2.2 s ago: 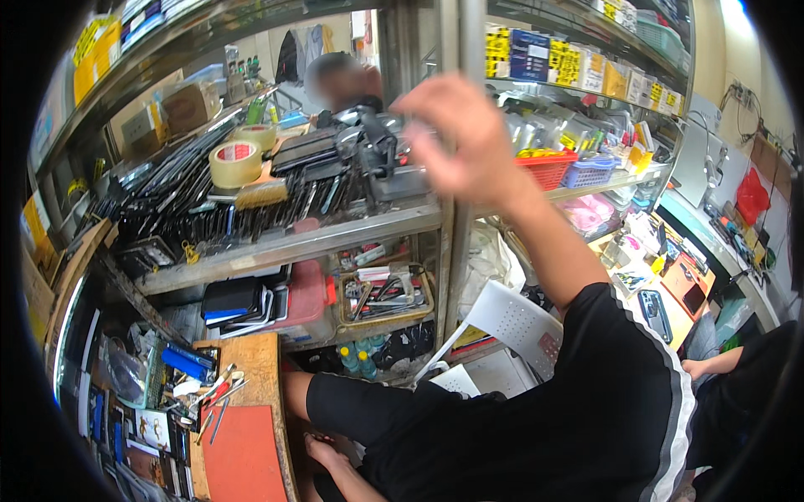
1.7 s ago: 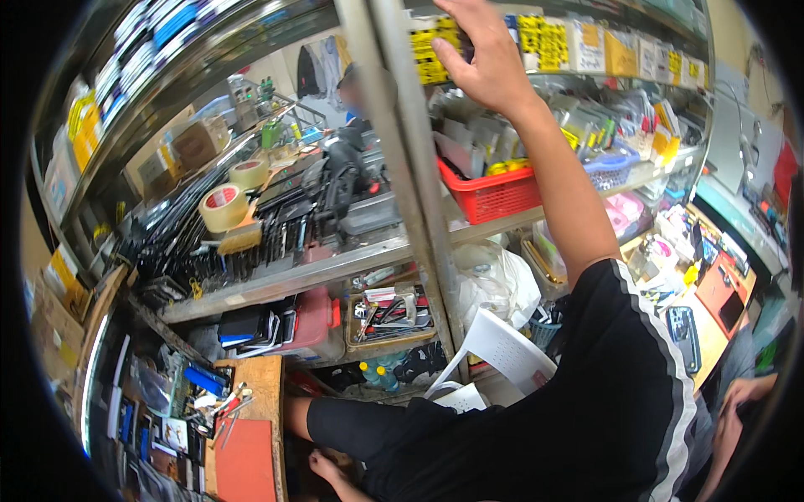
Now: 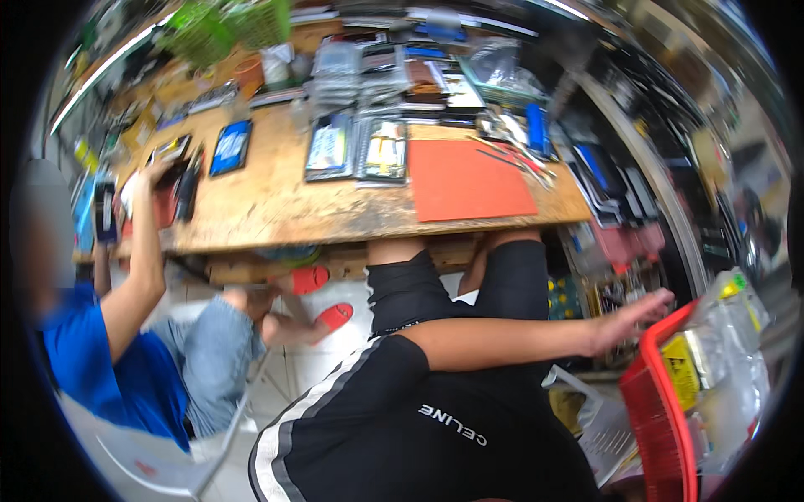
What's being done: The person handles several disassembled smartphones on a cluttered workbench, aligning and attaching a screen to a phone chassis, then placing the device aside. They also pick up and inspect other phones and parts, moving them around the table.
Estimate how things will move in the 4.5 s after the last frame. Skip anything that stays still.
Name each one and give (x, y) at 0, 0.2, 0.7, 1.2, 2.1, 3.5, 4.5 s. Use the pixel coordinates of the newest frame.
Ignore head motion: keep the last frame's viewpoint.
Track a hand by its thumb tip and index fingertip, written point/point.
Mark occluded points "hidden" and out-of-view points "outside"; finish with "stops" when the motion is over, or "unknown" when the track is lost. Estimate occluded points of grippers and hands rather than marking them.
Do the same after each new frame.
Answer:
red plastic basket of bagged parts: hidden (618, 307) (464, 295) (476, 294) (451, 286) (475, 288) (475, 288)
black smartphone without back cover: hidden (167, 172) (167, 172) (167, 172) (150, 180) (412, 190) (419, 184)
left hand: (654, 287)/(667, 300) (570, 238)/(602, 241) (409, 298)/(407, 254) (421, 256)/(418, 253) (141, 175)/(144, 178) (407, 162)/(404, 161) (406, 149)/(415, 148)

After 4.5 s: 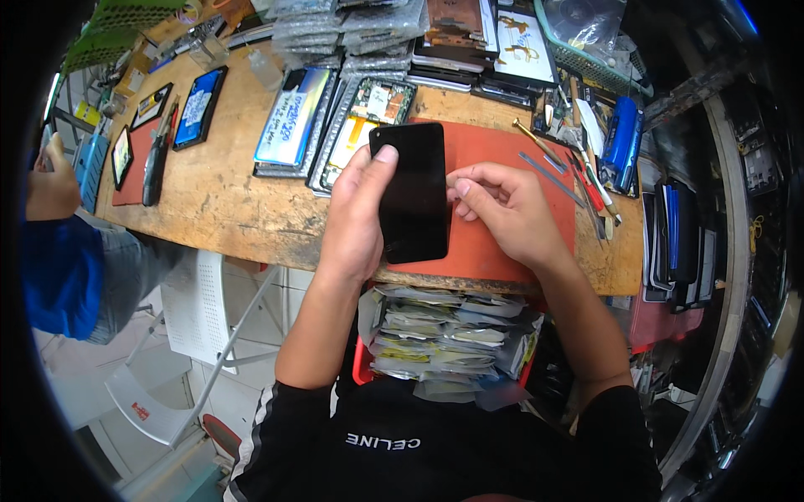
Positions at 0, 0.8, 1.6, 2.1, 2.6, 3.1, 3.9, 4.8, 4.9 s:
black smartphone without back cover: (410, 192) (407, 193) (413, 217) (427, 226) (430, 227) (434, 226) (434, 226) (432, 215) (432, 217)
left hand: (385, 150)/(409, 141) (312, 151)/(396, 136) (400, 172)/(400, 175) (424, 193)/(416, 190) (436, 187)/(426, 188) (449, 193)/(437, 179) (444, 194)/(436, 180) (358, 202)/(384, 129) (351, 203)/(386, 129)
right hand: (457, 185)/(448, 186) (442, 290)/(432, 282) (441, 232)/(439, 227) (450, 238)/(443, 236) (458, 237)/(451, 238) (466, 232)/(460, 233) (465, 234)/(459, 236) (438, 291)/(473, 221) (440, 297)/(468, 226)

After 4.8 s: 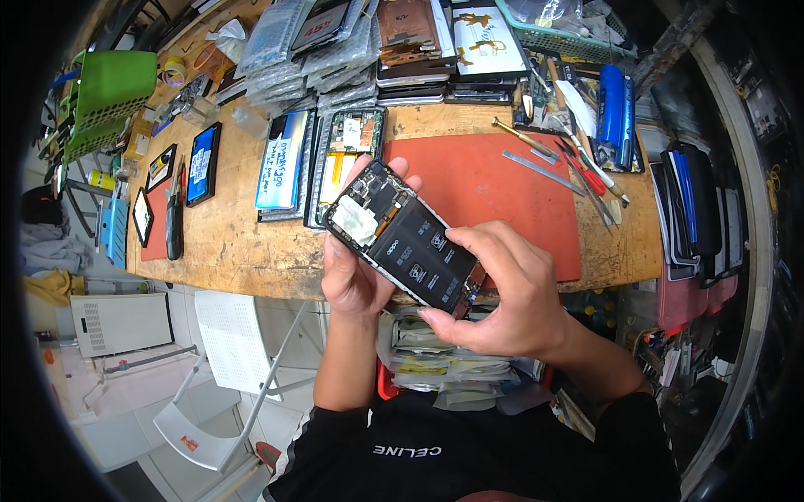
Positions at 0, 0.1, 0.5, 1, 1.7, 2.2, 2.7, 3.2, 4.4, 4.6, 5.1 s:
black smartphone without back cover: (404, 240) (405, 242) (410, 244) (430, 238) (439, 240) (439, 241) (439, 240) (440, 240) (453, 227) stops
left hand: (333, 240)/(361, 160) (328, 242)/(362, 160) (378, 219)/(379, 193) (405, 207)/(390, 185) (429, 213)/(400, 186) (435, 215)/(404, 184) (441, 216)/(411, 190) (439, 216)/(406, 188) (479, 209)/(447, 178) stops
right hand: (431, 308)/(452, 237) (435, 314)/(449, 242) (453, 273)/(439, 248) (453, 238)/(449, 238) (464, 242)/(460, 248) (467, 245)/(463, 248) (468, 248)/(465, 250) (470, 248)/(468, 250) (494, 238)/(492, 237) (497, 239)/(493, 235) (501, 240)/(497, 236)

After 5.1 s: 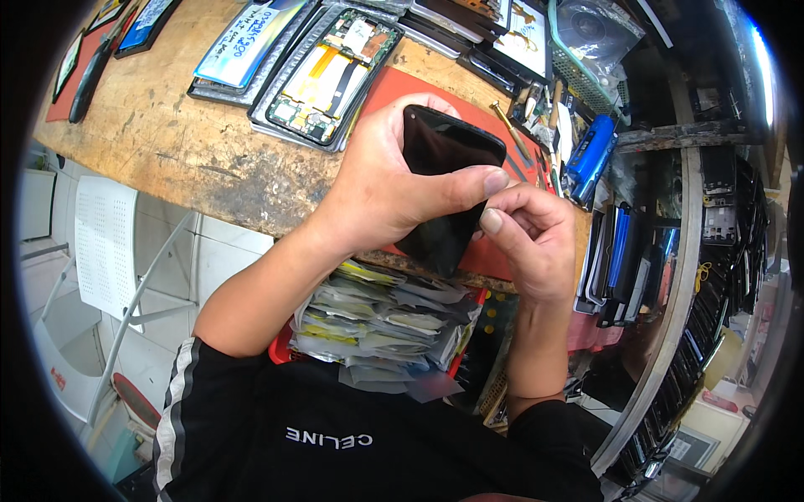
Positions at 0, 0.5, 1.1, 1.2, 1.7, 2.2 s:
black smartphone without back cover: (448, 186) (446, 189) (436, 167) (447, 157) (450, 146) (458, 146)
left hand: (508, 187)/(467, 135) (500, 187)/(460, 135) (374, 92)/(435, 100) (382, 107)/(427, 108) (402, 146)/(418, 121) (408, 150)/(424, 122)
right hand: (485, 219)/(481, 214) (481, 219)/(477, 212) (459, 217)/(452, 188) (467, 211)/(459, 181) (470, 205)/(461, 169) (478, 211)/(469, 173)

